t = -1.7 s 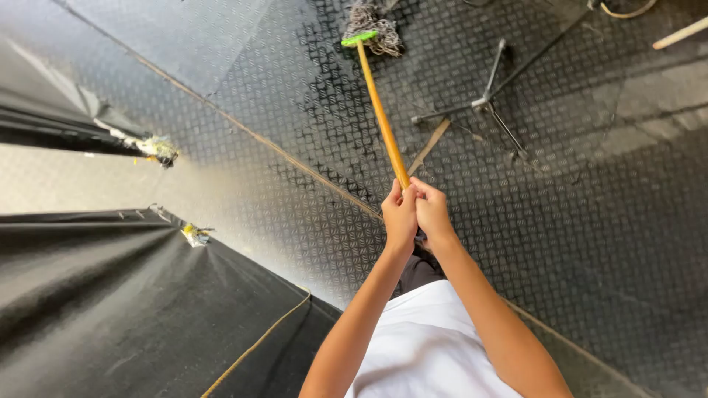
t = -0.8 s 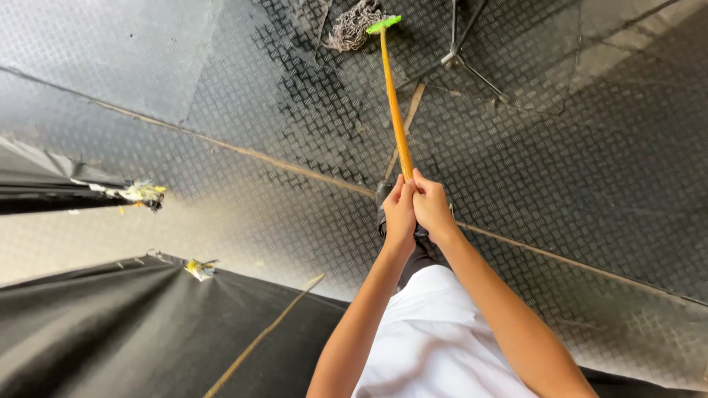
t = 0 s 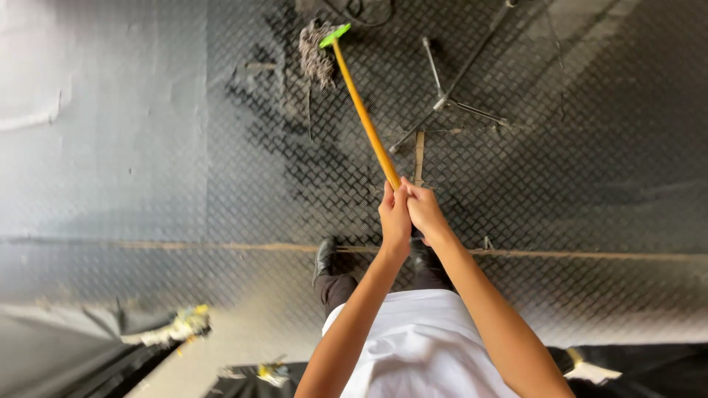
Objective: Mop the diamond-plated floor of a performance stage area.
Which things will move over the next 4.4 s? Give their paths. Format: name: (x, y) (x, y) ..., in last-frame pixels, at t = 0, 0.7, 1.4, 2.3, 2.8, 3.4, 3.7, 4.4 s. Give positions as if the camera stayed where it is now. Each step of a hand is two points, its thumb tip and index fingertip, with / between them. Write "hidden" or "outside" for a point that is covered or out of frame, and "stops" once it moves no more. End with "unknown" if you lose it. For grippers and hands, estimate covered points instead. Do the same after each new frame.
string mop with wooden handle and green clamp: (357, 102) (299, 160) (189, 210) (247, 119) (280, 59) (187, 123) (192, 129) (206, 61)
left hand: (402, 186)/(406, 178) (297, 264)/(305, 247) (154, 319)/(183, 289) (198, 187)/(219, 187) (228, 130)/(245, 133) (115, 182)/(125, 189) (119, 182)/(126, 192) (157, 84)/(159, 104)
right hand: (404, 192)/(396, 194) (303, 263)/(307, 252) (171, 312)/(191, 292) (209, 188)/(218, 185) (232, 131)/(243, 128) (137, 190)/(153, 180) (144, 187)/(146, 181) (159, 92)/(169, 111)

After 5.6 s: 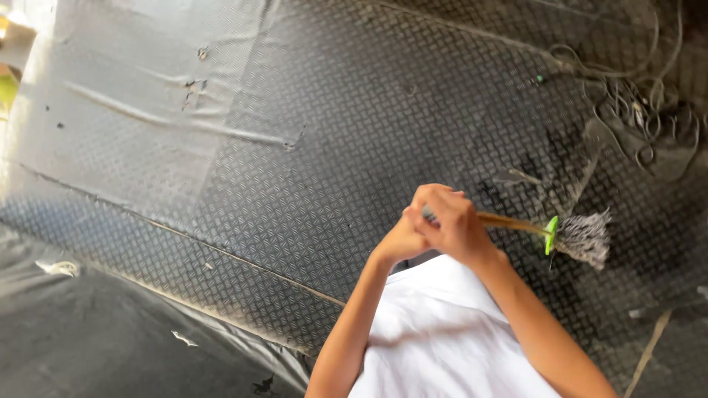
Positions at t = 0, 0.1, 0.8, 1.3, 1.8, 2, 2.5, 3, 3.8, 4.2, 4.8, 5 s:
string mop with wooden handle and green clamp: (509, 223) (477, 211) outside outside outside outside outside outside outside outside outside outside
left hand: (450, 229)/(451, 193) (445, 213)/(453, 194) (250, 25)/(270, 53) outside outside outside outside outside outside outside outside outside
right hand: (410, 209)/(421, 208) (372, 211)/(395, 211) (156, 35)/(187, 34) outside outside outside outside outside outside outside outside outside

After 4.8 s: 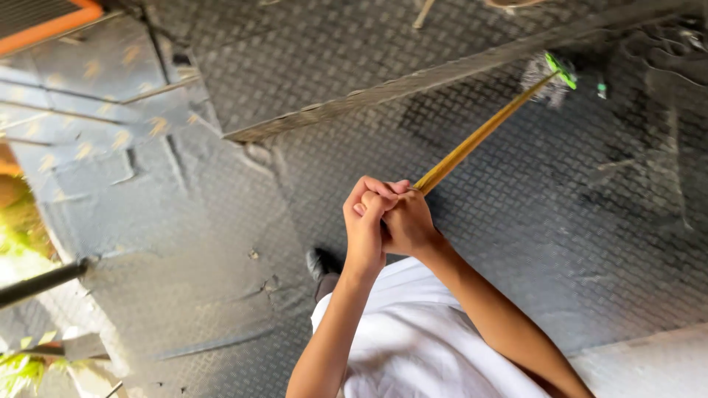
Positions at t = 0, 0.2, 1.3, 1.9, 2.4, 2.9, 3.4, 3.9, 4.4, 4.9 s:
string mop with wooden handle and green clamp: (487, 128) (391, 181) (160, 301) outside outside (109, 232) (79, 305) (97, 348) (226, 296) (353, 226)
left hand: (388, 196)/(388, 196) (307, 247)/(307, 247) (135, 346)/(134, 347) outside outside (45, 282)/(42, 285) outside (12, 396)/outside (144, 345)/(144, 349) (256, 276)/(257, 279)
right hand: (360, 219)/(372, 213) (281, 263)/(297, 261) (144, 347)/(153, 331) outside outside (55, 289)/(65, 286) (22, 365)/(21, 359) (45, 395)/(43, 391) (156, 349)/(151, 338) (251, 285)/(254, 280)

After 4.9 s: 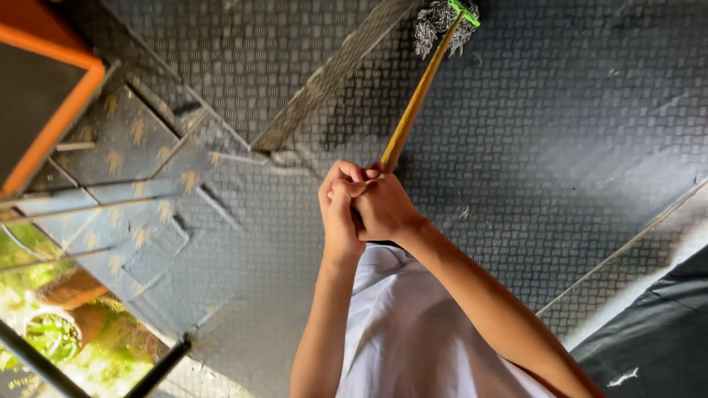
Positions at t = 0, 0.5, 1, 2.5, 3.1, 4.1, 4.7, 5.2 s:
string mop with wooden handle and green clamp: (424, 87) outside outside (484, 192) (313, 313) outside (265, 320) (366, 202)
left hand: (356, 182)/(358, 184) outside outside (427, 281)/(430, 285) (262, 388)/(264, 394) outside (209, 387)/(207, 389) (309, 267)/(308, 268)
right hand: (349, 217)/(351, 208) (440, 60)/(432, 35) outside (417, 299)/(418, 293) (274, 393)/(268, 391) outside (225, 377)/(228, 376) (304, 275)/(302, 267)

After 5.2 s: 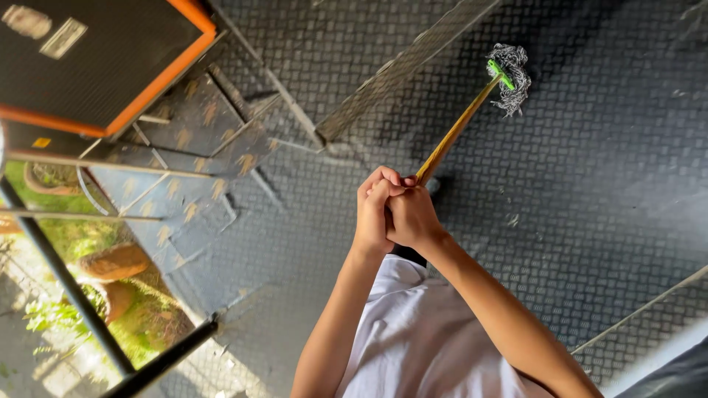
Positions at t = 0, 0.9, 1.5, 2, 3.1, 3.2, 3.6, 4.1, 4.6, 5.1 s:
string mop with wooden handle and green clamp: (458, 127) outside outside (602, 39) (465, 295) (440, 323) (378, 397) (411, 393) (519, 289) (637, 154)
left hand: (396, 185)/(396, 185) outside (642, 15)/(648, 11) (528, 121)/(533, 122) (405, 356)/(405, 358) (377, 385)/(379, 387) outside outside (457, 348)/(460, 353) (561, 223)/(567, 227)
right hand: (378, 210)/(378, 201) (610, 50)/(617, 46) (617, 74)/(622, 66) (521, 164)/(527, 162) (408, 368)/(412, 368) (382, 393)/(386, 394) outside outside (445, 361)/(449, 357) (535, 256)/(541, 252)

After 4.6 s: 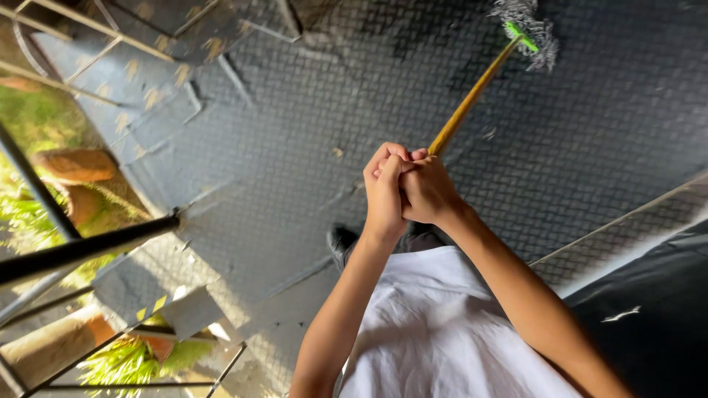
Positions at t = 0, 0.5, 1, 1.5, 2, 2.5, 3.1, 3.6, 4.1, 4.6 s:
string mop with wooden handle and green clamp: (475, 92) outside outside outside outside outside (579, 22) (353, 146) (246, 178) (192, 195)
left hand: (402, 157)/(404, 160) (532, 30)/(538, 31) outside outside outside outside (503, 105)/(503, 108) (276, 207)/(279, 215) (179, 241)/(177, 245) (131, 245)/(130, 251)
right hand: (391, 189)/(396, 184) (500, 88)/(508, 82) outside outside outside (556, 22)/(554, 16) (465, 145)/(461, 132) (273, 235)/(274, 227) (193, 262)/(184, 252) (145, 269)/(139, 253)

